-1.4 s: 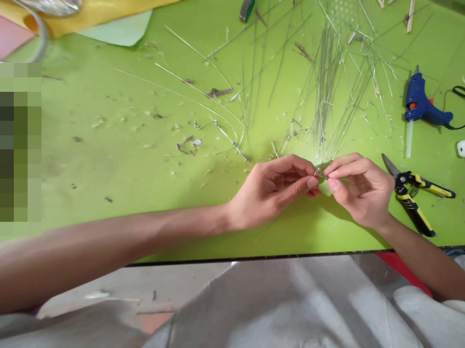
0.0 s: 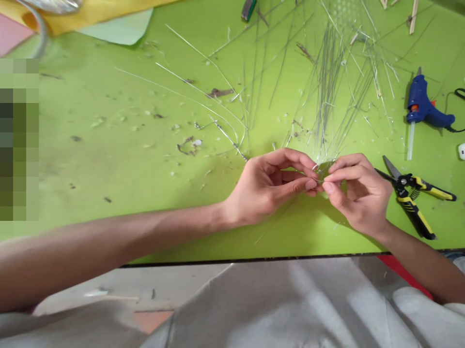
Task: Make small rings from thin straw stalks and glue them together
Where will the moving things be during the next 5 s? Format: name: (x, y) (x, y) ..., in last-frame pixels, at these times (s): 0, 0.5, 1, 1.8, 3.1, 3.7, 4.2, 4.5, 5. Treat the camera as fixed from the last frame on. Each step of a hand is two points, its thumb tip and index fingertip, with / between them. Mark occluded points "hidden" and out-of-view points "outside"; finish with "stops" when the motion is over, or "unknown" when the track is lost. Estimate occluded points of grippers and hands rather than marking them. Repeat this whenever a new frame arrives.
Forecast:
left hand: (326, 187)/(314, 174) (327, 186)/(315, 179) (324, 186)/(315, 182) (322, 178)/(308, 174) (320, 189)/(322, 181) (319, 184)/(316, 183) (315, 184)/(321, 182) (314, 187)/(321, 181) (319, 186)/(321, 179)
right hand: (321, 185)/(323, 184) (325, 185)/(326, 187) (320, 186)/(325, 189) (325, 177)/(328, 178) (328, 175)/(325, 176) (331, 178)/(326, 176) (332, 175)/(329, 176) (330, 175)/(328, 176) (329, 179)/(325, 179)

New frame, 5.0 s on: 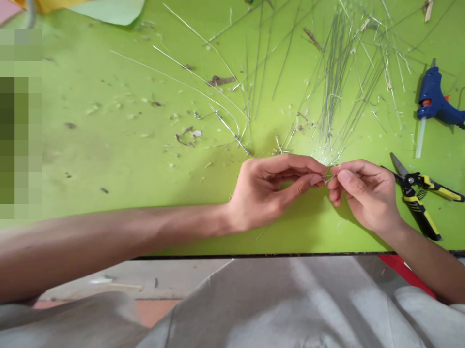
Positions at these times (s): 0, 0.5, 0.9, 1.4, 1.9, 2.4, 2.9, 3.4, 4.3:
left hand: (325, 183)/(328, 175) (322, 181)/(325, 175) (321, 185)/(327, 180) (320, 194)/(332, 193) (317, 185)/(333, 187) (316, 187)/(334, 196) (317, 189)/(334, 198) (316, 190)/(308, 197) (320, 191)/(301, 193)
right hand: (336, 175)/(330, 175) (339, 169)/(334, 176) (342, 172)/(335, 180) (338, 178)/(333, 190) (337, 181)/(334, 173) (325, 186)/(332, 181) (323, 190)/(328, 184) (321, 187)/(327, 190) (324, 181)/(328, 190)

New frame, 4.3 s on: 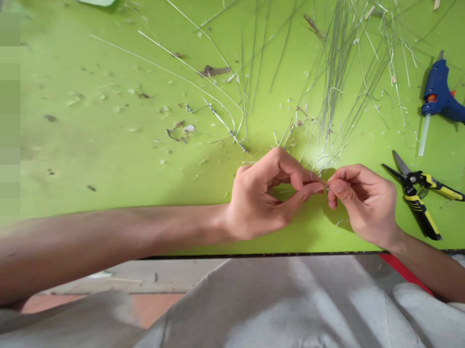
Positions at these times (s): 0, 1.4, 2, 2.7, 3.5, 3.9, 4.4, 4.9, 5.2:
thin straw stalk ring: (328, 174) (338, 179) (335, 183) (323, 176) (332, 170) (333, 172) (331, 175) (331, 168) (331, 166)
left hand: (320, 190)/(301, 193) (334, 196)/(326, 189) (330, 207)/(348, 186) (334, 178)/(332, 175) (339, 182)/(330, 175) (340, 173)/(327, 172) (344, 175)/(328, 175) (341, 179)/(330, 173) (340, 177)/(330, 172)
right hand: (325, 180)/(329, 189) (337, 185)/(337, 185) (320, 195)/(316, 200) (330, 184)/(326, 174) (332, 177)/(336, 175) (328, 182)/(331, 164) (326, 184)/(325, 178) (330, 176)/(332, 172) (329, 171)/(333, 172)

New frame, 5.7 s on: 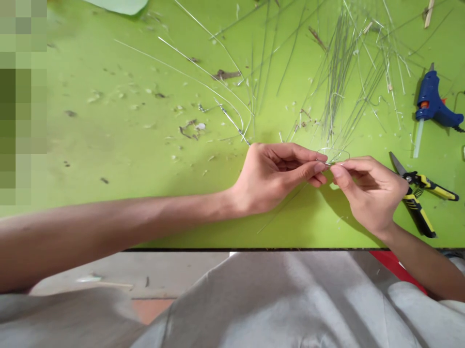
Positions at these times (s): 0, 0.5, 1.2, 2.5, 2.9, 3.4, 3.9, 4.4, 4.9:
thin straw stalk ring: (336, 159) (333, 156) (330, 159) (330, 173) (329, 176) (329, 177) (328, 180) (330, 172) (333, 168)
left hand: (339, 168)/(326, 165) (341, 166)/(325, 167) (342, 169)/(325, 170) (350, 187)/(327, 185) (334, 195)/(327, 185) (336, 195)/(325, 188) (326, 191)/(323, 189) (334, 188)/(326, 186) (339, 181)/(328, 179)
right hand: (332, 168)/(334, 170) (334, 169)/(334, 167) (334, 176)/(332, 174) (327, 195)/(330, 188) (326, 198)/(328, 193) (326, 197)/(327, 194) (326, 192)/(329, 191) (323, 189)/(331, 186) (335, 178)/(332, 178)

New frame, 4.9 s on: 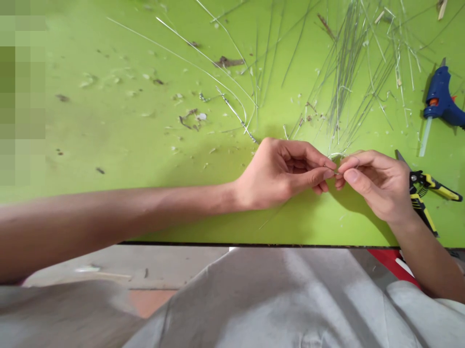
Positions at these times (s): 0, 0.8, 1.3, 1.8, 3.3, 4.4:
left hand: (347, 178)/(334, 176) (344, 171)/(337, 170) (342, 172)/(336, 166) (353, 166)/(329, 166) (354, 176)/(319, 174) (351, 172)/(325, 166)

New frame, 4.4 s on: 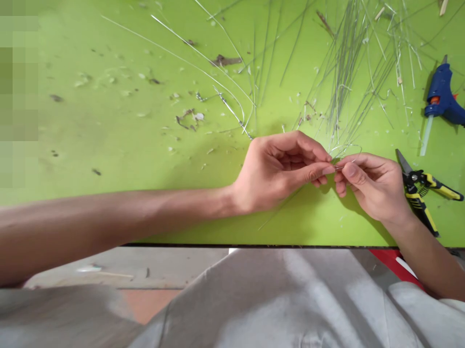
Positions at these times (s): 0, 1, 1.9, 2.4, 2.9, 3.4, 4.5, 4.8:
thin straw stalk ring: (344, 159) (339, 161) (336, 164) (337, 168) (337, 169) (336, 170) (332, 172) (332, 178)
left hand: (351, 172)/(325, 166) (348, 176)/(319, 171) (343, 183)/(322, 181) (343, 190)/(323, 186) (342, 185)/(324, 186) (341, 183)/(326, 186) (339, 185)/(332, 182) (331, 179)/(332, 185)
right hand: (341, 168)/(335, 169) (335, 173)/(333, 172) (333, 174)/(333, 173) (334, 176)/(334, 176) (334, 178)/(335, 179) (335, 178)/(334, 173) (333, 176)/(333, 178) (332, 175)/(332, 176)

